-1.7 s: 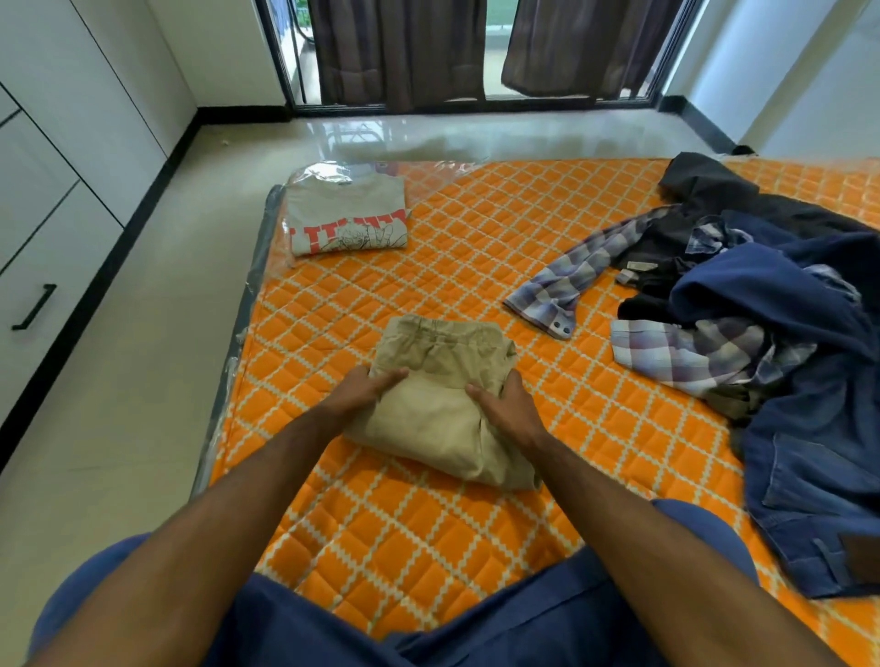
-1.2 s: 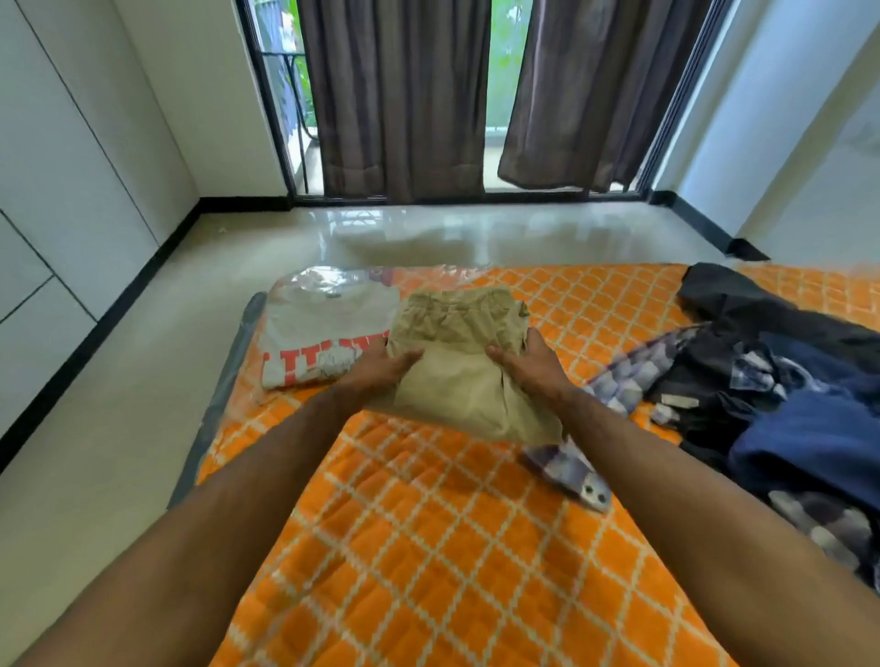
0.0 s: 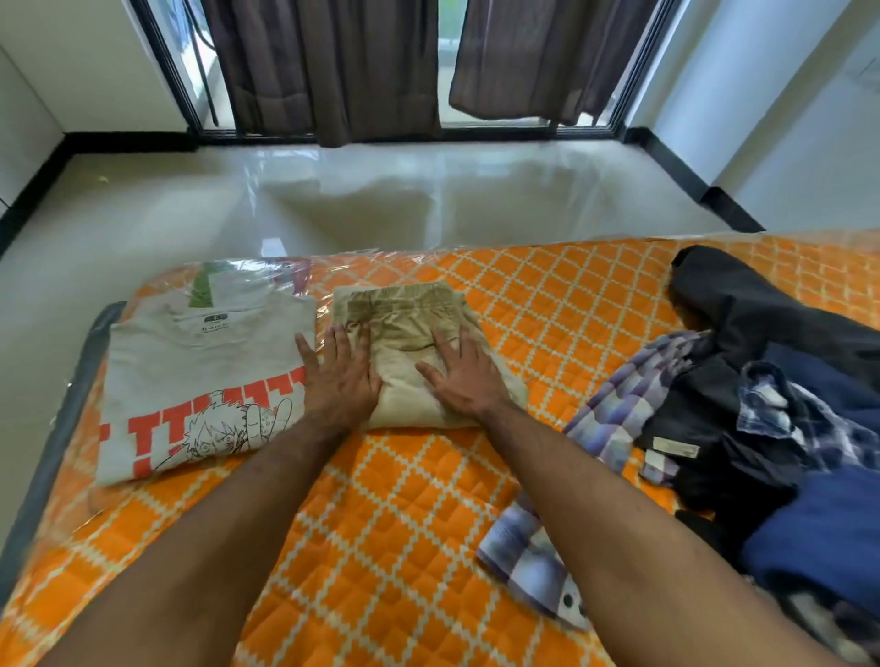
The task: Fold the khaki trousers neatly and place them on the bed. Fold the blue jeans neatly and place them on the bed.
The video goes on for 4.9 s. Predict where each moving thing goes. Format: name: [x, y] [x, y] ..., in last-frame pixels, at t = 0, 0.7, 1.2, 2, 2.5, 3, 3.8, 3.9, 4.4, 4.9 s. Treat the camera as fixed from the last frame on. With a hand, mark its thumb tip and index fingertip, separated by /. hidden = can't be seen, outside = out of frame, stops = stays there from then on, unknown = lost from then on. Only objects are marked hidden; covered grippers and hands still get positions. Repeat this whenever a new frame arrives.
khaki trousers: [410, 355] [383, 350] stops
blue jeans: [822, 516] [822, 516] outside outside outside outside outside outside outside outside
left hand: [376, 364]/[361, 327] [655, 581]/[633, 521] outside outside outside outside unknown
right hand: [419, 362]/[437, 325] [825, 601]/outside outside outside outside unknown

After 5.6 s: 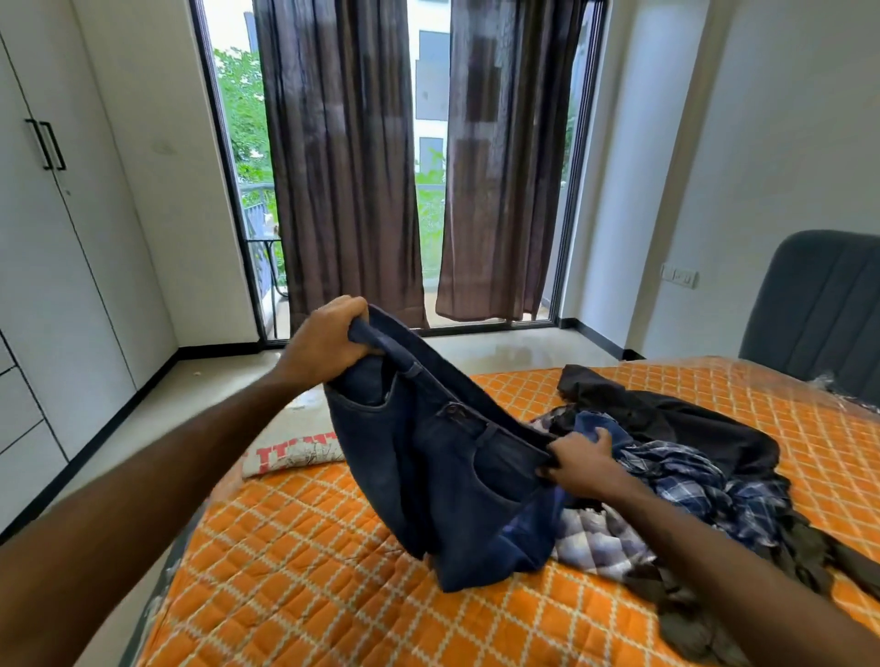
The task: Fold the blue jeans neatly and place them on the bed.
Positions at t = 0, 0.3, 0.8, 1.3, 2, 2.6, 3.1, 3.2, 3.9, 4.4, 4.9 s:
blue jeans: [440, 468] [450, 479] [450, 410] [440, 441] [444, 437] [449, 434] [442, 440] [439, 441] [460, 255] [433, 103] [400, 154]
left hand: [379, 341]/[360, 330] [367, 419]/[339, 401] [337, 312]/[316, 299] [329, 314]/[333, 318] [321, 314]/[325, 318] [425, 260]/[423, 280] [435, 315]/[416, 289] [428, 309]/[419, 287] [410, 112]/[377, 85] outside outside
right hand: [538, 468]/[547, 465] [563, 407]/[567, 403] [586, 313]/[571, 313] [548, 361]/[541, 364] [530, 314]/[531, 320] [434, 262]/[433, 283] [413, 299]/[415, 295] [441, 294]/[431, 290] [507, 2]/outside outside outside

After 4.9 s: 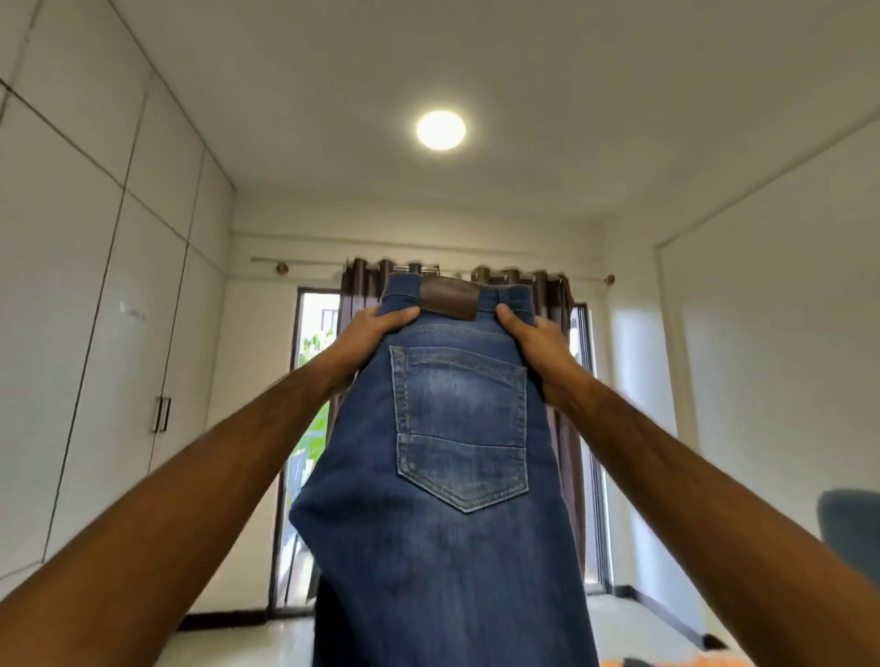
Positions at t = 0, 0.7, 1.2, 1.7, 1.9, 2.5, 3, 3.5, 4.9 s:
blue jeans: [447, 495] outside outside outside outside outside outside outside outside
left hand: [417, 315]/[422, 316] [489, 571]/[476, 551] [516, 664]/[501, 650] outside outside outside outside outside outside
right hand: [496, 310]/[495, 322] [541, 568]/[553, 561] outside/[580, 664] outside outside outside outside outside outside

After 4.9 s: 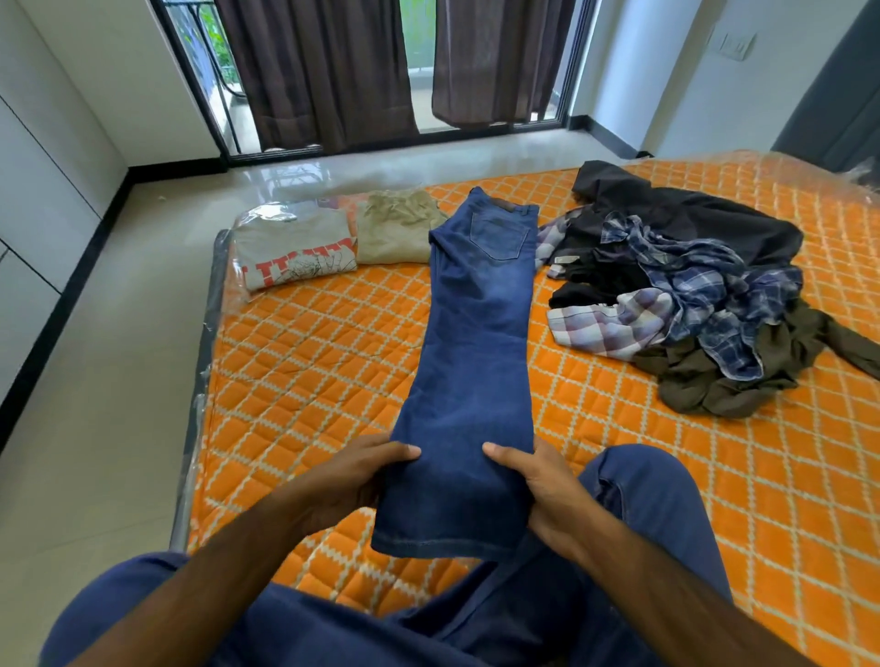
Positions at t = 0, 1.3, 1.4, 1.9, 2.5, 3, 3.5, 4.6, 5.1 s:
blue jeans: [472, 371] [480, 328] [481, 319] [479, 313] [482, 311] [481, 310] [479, 324] [484, 313] [484, 311]
left hand: [424, 450]/[431, 456] [405, 431]/[406, 438] [411, 411]/[419, 408] [459, 315]/[460, 322] [460, 413]/[458, 366] [432, 417]/[452, 374] [418, 434]/[423, 442] [460, 404]/[480, 347] [458, 363]/[460, 369]
right hand: [482, 447]/[479, 429] [479, 463]/[465, 460] [483, 434]/[471, 432] [505, 321]/[504, 326] [469, 388]/[476, 354] [474, 451]/[470, 387] [505, 455]/[482, 444] [499, 339]/[500, 311] [498, 360]/[499, 333]

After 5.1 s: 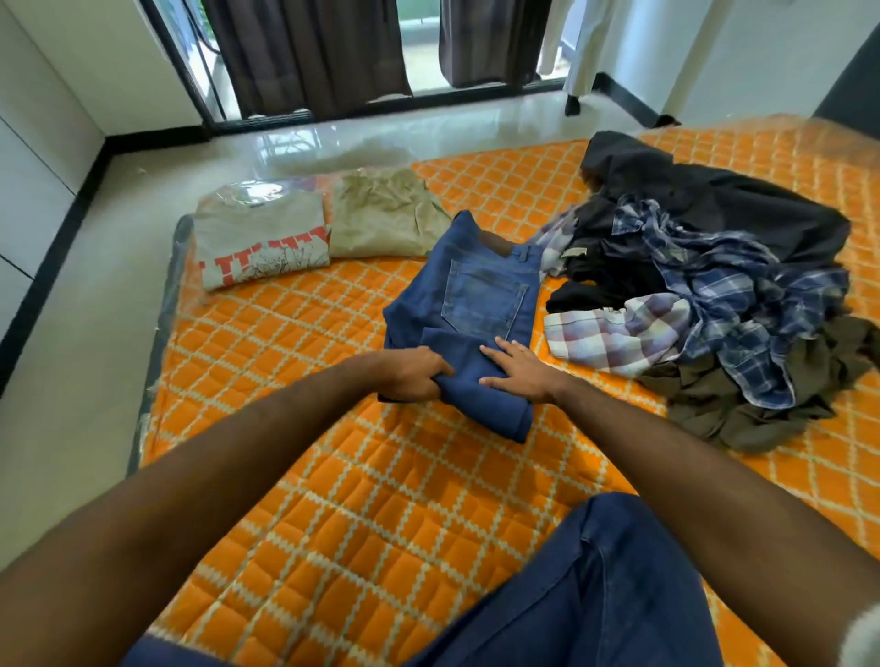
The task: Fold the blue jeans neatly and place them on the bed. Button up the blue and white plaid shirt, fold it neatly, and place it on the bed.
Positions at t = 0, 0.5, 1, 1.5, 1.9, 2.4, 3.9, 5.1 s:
blue jeans: [465, 323] [447, 439] [435, 406] [439, 402] [381, 411] [398, 446] [380, 209] [387, 214]
left hand: [431, 391]/[434, 395] [433, 391]/[448, 384] [452, 307]/[442, 282] [434, 373]/[402, 371] [403, 345]/[384, 321] [336, 433]/[296, 422] [364, 224]/[356, 204] [512, 345]/[511, 317]
right hand: [481, 379]/[486, 344] [513, 450]/[496, 452] [485, 404]/[495, 383] [484, 403]/[517, 362] [407, 351]/[394, 380] [460, 373]/[424, 397] [405, 209]/[430, 200] [668, 331]/[665, 309]

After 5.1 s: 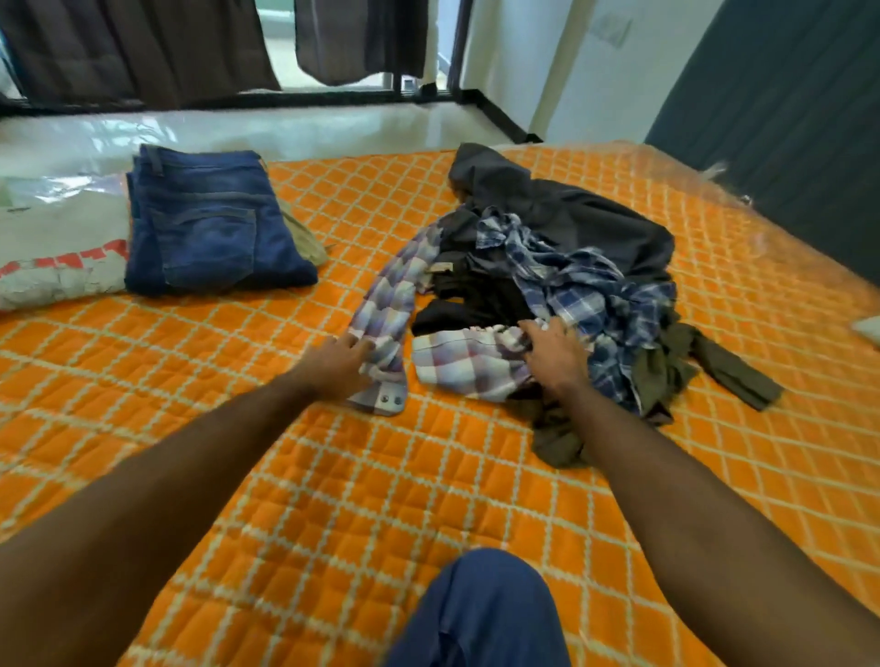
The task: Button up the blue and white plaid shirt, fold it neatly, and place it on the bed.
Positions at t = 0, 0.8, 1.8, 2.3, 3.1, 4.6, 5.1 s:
blue and white plaid shirt: [584, 292] [546, 311] [501, 350] [386, 396] [360, 411] [320, 461] [330, 435]
purple and white checked shirt: [474, 360] [462, 368] [226, 405] stops
left hand: [372, 376]/[371, 343] [428, 386]/[445, 353] [362, 343]/[380, 332] [217, 338]/[231, 328] [156, 340]/[158, 372] [207, 475]/[204, 467] [79, 398]/[108, 403]
right hand: [531, 349]/[527, 325] [542, 326]/[537, 300] [479, 411]/[492, 387] [378, 393]/[359, 389] [307, 468]/[307, 452] [299, 429]/[305, 419] [127, 464]/[122, 484]

